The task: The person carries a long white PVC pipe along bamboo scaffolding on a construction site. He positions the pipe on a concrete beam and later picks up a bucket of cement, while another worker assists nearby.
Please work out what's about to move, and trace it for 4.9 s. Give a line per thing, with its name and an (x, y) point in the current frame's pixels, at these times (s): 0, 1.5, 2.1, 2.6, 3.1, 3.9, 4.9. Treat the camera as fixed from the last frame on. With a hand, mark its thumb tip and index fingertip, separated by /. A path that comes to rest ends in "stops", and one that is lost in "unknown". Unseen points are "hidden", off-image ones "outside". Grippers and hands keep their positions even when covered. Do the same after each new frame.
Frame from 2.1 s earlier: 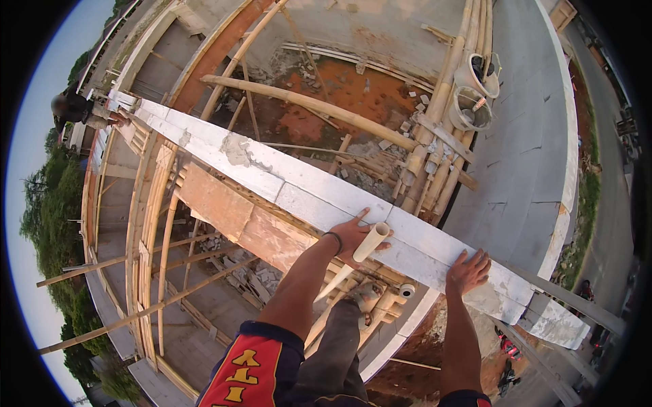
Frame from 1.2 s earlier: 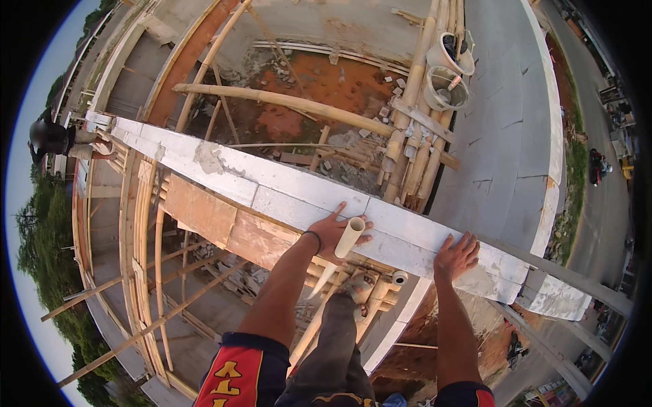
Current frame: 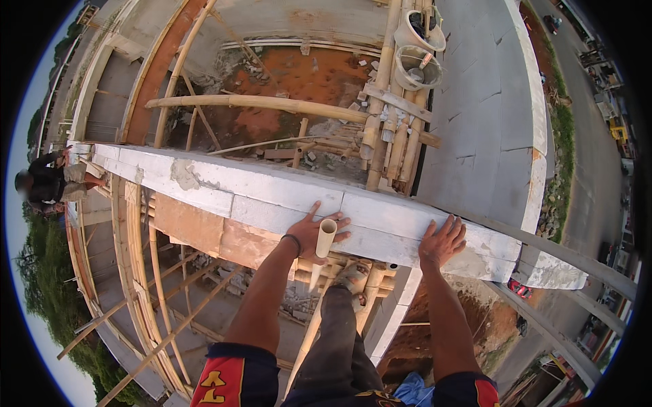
long white PVC pipe: (321, 254) hidden (321, 255) (321, 252) (321, 251) (321, 306) (279, 398)

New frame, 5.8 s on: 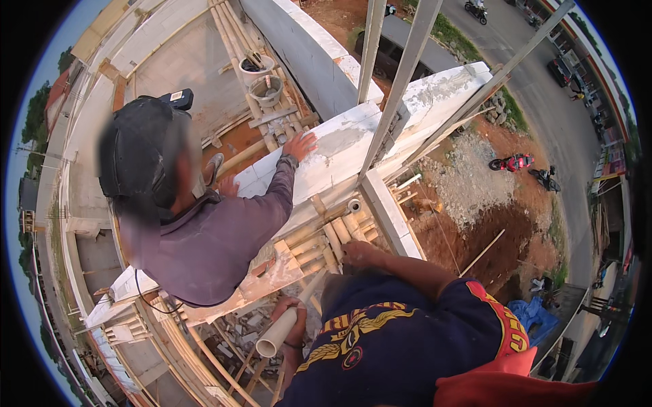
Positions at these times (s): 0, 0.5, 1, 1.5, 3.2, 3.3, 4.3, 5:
long white PVC pipe: (288, 317) (287, 337) (294, 347) (278, 397) (345, 366) (345, 366) (348, 376) (345, 366)
left hand: (302, 305)/(298, 303) (296, 326)/(293, 324) (298, 341)/(295, 340) (270, 403)/(269, 404) (355, 387)/(349, 392) (356, 387)/(350, 392) (355, 400)/(352, 405) (353, 385)/(350, 389)
right hand: (342, 262)/(345, 252) (335, 266)/(341, 259) (374, 271)/(379, 269) (354, 259)/(360, 256) (348, 346)/(352, 342) (348, 347)/(352, 343) (348, 355)/(355, 351) (345, 347)/(354, 346)

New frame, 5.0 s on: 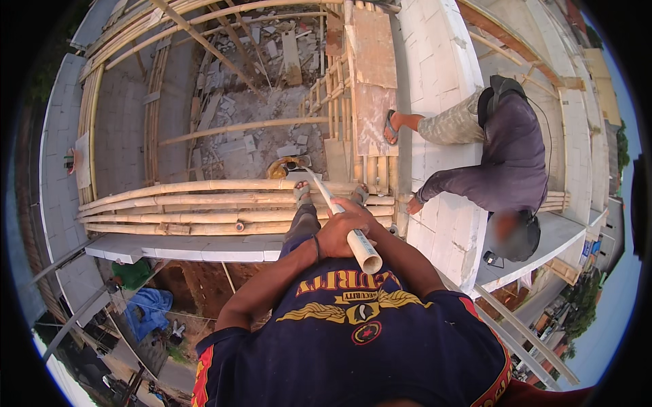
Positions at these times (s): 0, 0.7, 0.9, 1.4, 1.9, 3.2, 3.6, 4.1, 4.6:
long white PVC pipe: (337, 209) (331, 202) (323, 202) (331, 198) (310, 189) (337, 188) (352, 162) (408, 187) (364, 155)
bucket of wet cement: hidden (298, 162) (298, 162) (298, 162) (416, 192) (426, 206) (442, 211) (462, 218) (442, 205)
left hand: (371, 247)/(360, 236) (366, 247)/(351, 234) (357, 248)/(339, 238) (371, 244)/(342, 229) (155, 246)/(179, 90) (318, 169)/(330, 122) (360, 174)/(354, 161) unknown
right hand: (329, 198)/(325, 208) (328, 194)/(318, 199) (319, 211)/(319, 201) (300, 209)/(303, 194) (246, 210)/(264, 194) (321, 204)/(328, 189) (421, 360)/(437, 55) (321, 177)/(331, 164) (429, 186)/(441, 149)

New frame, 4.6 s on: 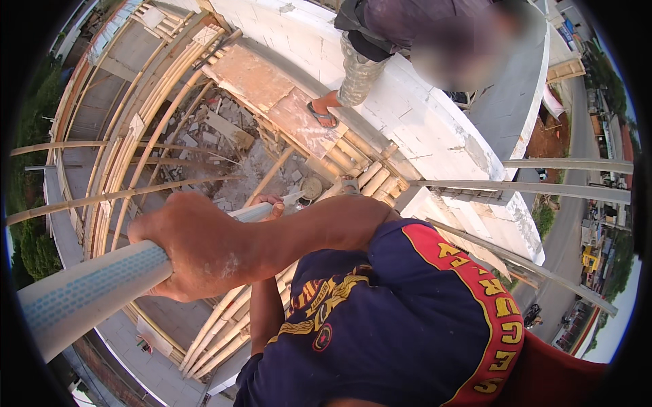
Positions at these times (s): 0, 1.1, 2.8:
long white PVC pipe: (204, 236) (192, 239) (322, 195)
bucket of wet cement: (312, 187) (313, 191) (422, 162)
left hand: (283, 206)/(279, 193) (256, 206)/(244, 192) unknown
right hand: (145, 288)/(150, 255) (156, 281)/(159, 259) (295, 185)/(301, 177)

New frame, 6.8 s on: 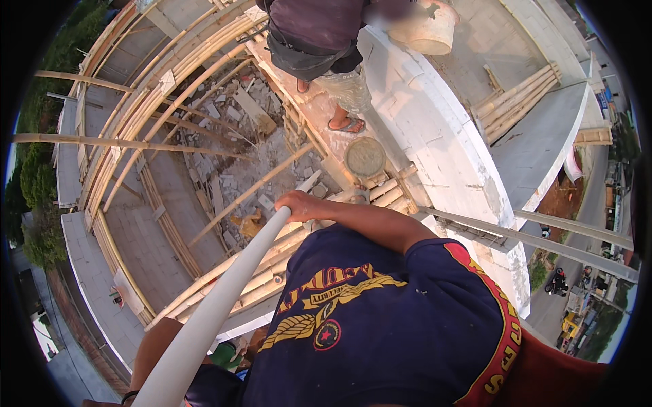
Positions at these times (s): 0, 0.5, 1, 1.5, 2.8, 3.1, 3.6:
long white PVC pipe: (250, 256) (252, 260) (250, 257) (255, 252) (270, 252) (279, 252) (296, 244)
right hand: (283, 224)/(283, 213) (284, 224)/(283, 214) (279, 238)/(278, 226) (277, 239)/(277, 230) (283, 243)/(284, 235) (289, 245)/(289, 237) (302, 238)/(300, 232)

